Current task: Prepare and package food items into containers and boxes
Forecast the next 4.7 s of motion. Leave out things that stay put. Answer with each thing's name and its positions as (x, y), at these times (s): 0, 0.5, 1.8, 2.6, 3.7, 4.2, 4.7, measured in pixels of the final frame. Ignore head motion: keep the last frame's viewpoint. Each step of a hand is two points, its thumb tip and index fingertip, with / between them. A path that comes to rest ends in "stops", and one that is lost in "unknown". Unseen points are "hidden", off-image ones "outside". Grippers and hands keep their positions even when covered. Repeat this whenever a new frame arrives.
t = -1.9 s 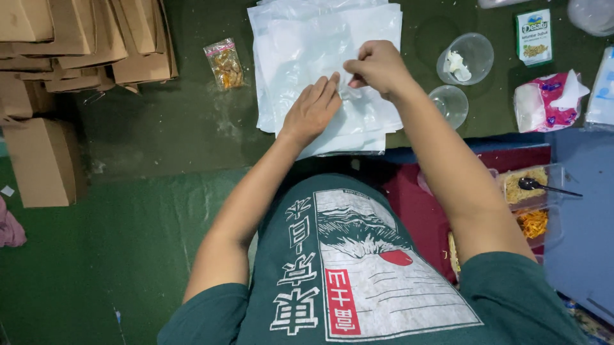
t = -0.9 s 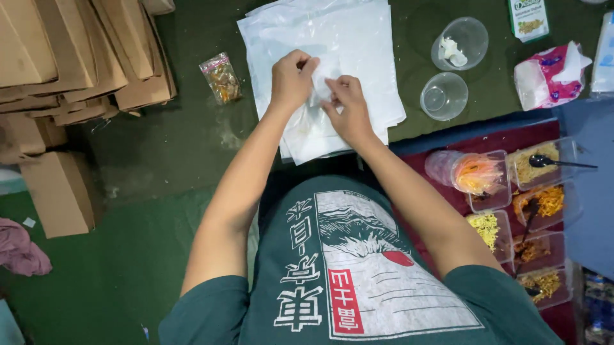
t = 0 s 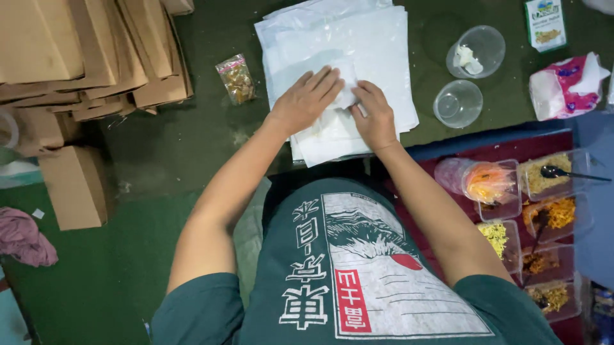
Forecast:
white paper-wrapped rice packet: (338, 84) (342, 77) (323, 84) (324, 80) (324, 85) (321, 85) (320, 89)
left hand: (325, 95)/(342, 80) (322, 87)/(336, 66) (321, 106)/(314, 70) (255, 99)/(252, 80) (168, 109)/(168, 123) unknown
right hand: (352, 103)/(352, 90) (351, 85)/(344, 60) (317, 108)/(324, 70) (313, 115)/(320, 73) (324, 106)/(322, 101) (302, 100)/(300, 98) (305, 107)/(303, 104)

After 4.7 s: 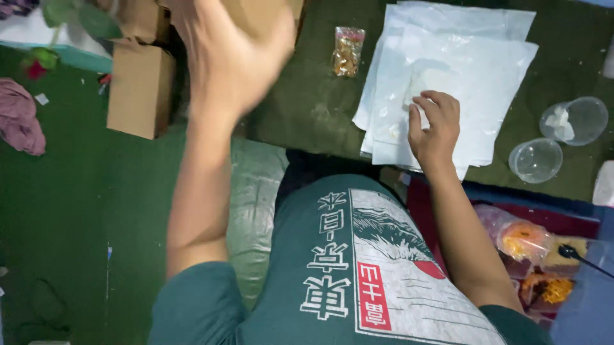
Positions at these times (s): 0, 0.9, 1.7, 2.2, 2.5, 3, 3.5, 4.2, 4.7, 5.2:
small clear bag of side dishes: (346, 52) (346, 52) (346, 52) (346, 52) (346, 52) (339, 44) (339, 57) (339, 80) (343, 84) (350, 86)
brown cardboard clamshell box: hidden (309, 105) (318, 93) (326, 100) (315, 107) (303, 106) (311, 104) (320, 100) stops
right hand: (415, 104)/(414, 100) (341, 139)/(341, 106) (339, 125)/(366, 87) (368, 105)/(386, 86) (365, 94)/(378, 81) (347, 41)/(346, 25) unknown

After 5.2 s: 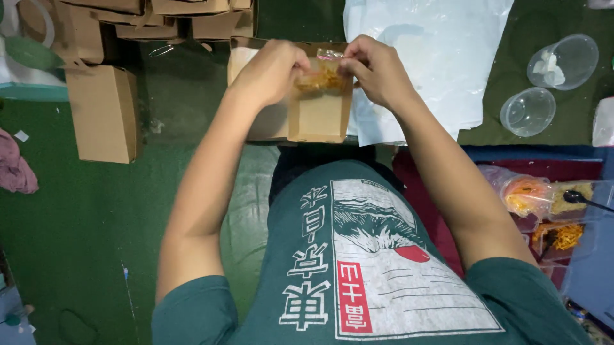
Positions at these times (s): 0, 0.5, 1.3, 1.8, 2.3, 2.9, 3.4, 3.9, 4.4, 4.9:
white paper-wrapped rice packet: (408, 58) (408, 58) (406, 58) (409, 55) (378, 67) (329, 89) (324, 98) (322, 100) stops
small clear bag of side dishes: (321, 75) (331, 69) (324, 60) stops
brown cardboard clamshell box: (296, 96) (299, 93) (293, 91) (293, 81) (287, 82) (287, 82) (287, 82) (293, 78) (293, 79) (313, 79)
left hand: (293, 67)/(306, 70) (308, 87)/(318, 74) (318, 134)/(325, 135) (325, 132)/(326, 127) (359, 74)/(347, 44) (317, 95)/(304, 68) (317, 101)/(303, 80) (311, 104)/(303, 98) (229, 111)/(204, 93) (294, 138)/(297, 105)
right hand: (343, 61)/(346, 61) (351, 107)/(359, 83) (408, 60)/(423, 53) (417, 54)/(427, 52) (386, 69)/(394, 53) (349, 91)/(340, 91) (343, 96)/(345, 90) (348, 101)/(356, 86) (353, 101)/(362, 77) (359, 90)/(362, 57)

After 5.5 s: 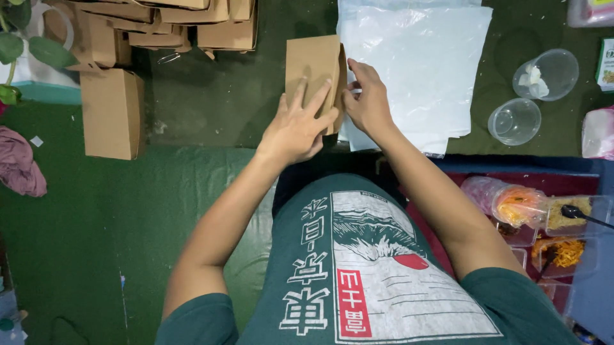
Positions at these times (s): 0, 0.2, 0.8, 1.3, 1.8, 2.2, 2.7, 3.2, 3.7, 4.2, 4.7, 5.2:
brown cardboard clamshell box: (315, 81) (315, 84) (314, 85) (314, 85) (216, 100) (192, 94) (184, 96) (174, 104) (140, 109) (130, 109) stops
brown cardboard clamshell box: (112, 113) (112, 113) (112, 113) (112, 113) (112, 113) (112, 113) (111, 103) (101, 132) (89, 153) (162, 116) (292, 79) (284, 82)
left hand: (318, 136)/(333, 110) (319, 136)/(337, 110) (326, 137)/(321, 124) (303, 120)/(284, 97) (206, 135)/(190, 111) (179, 126)/(164, 103) (147, 129)/(74, 108) (135, 168)/(75, 140) (129, 186)/(65, 161) (197, 158)/(138, 121) (315, 120)/(273, 80) (243, 97)/(253, 91)
right hand: (349, 91)/(349, 59) (348, 91)/(347, 59) (340, 103)/(341, 81) (329, 106)/(330, 85) (230, 133)/(227, 101) (206, 125)/(205, 93) (203, 118)/(201, 91) (188, 123)/(194, 94) (150, 130)/(161, 103) (203, 114)/(208, 102) (321, 91)/(325, 78) (330, 91)/(335, 76)

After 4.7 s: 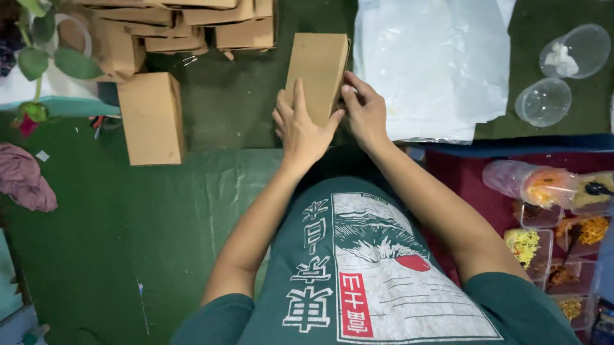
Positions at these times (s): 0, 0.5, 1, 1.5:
brown cardboard clamshell box: (316, 77) (309, 80) (303, 82) (303, 82)
left hand: (340, 117)/(296, 79) (268, 99)/(275, 92) (230, 112)/(228, 107) (418, 70)/(428, 45)
right hand: (344, 87)/(346, 73) (353, 86)/(356, 70) (363, 86)/(365, 74) (429, 66)/(442, 28)

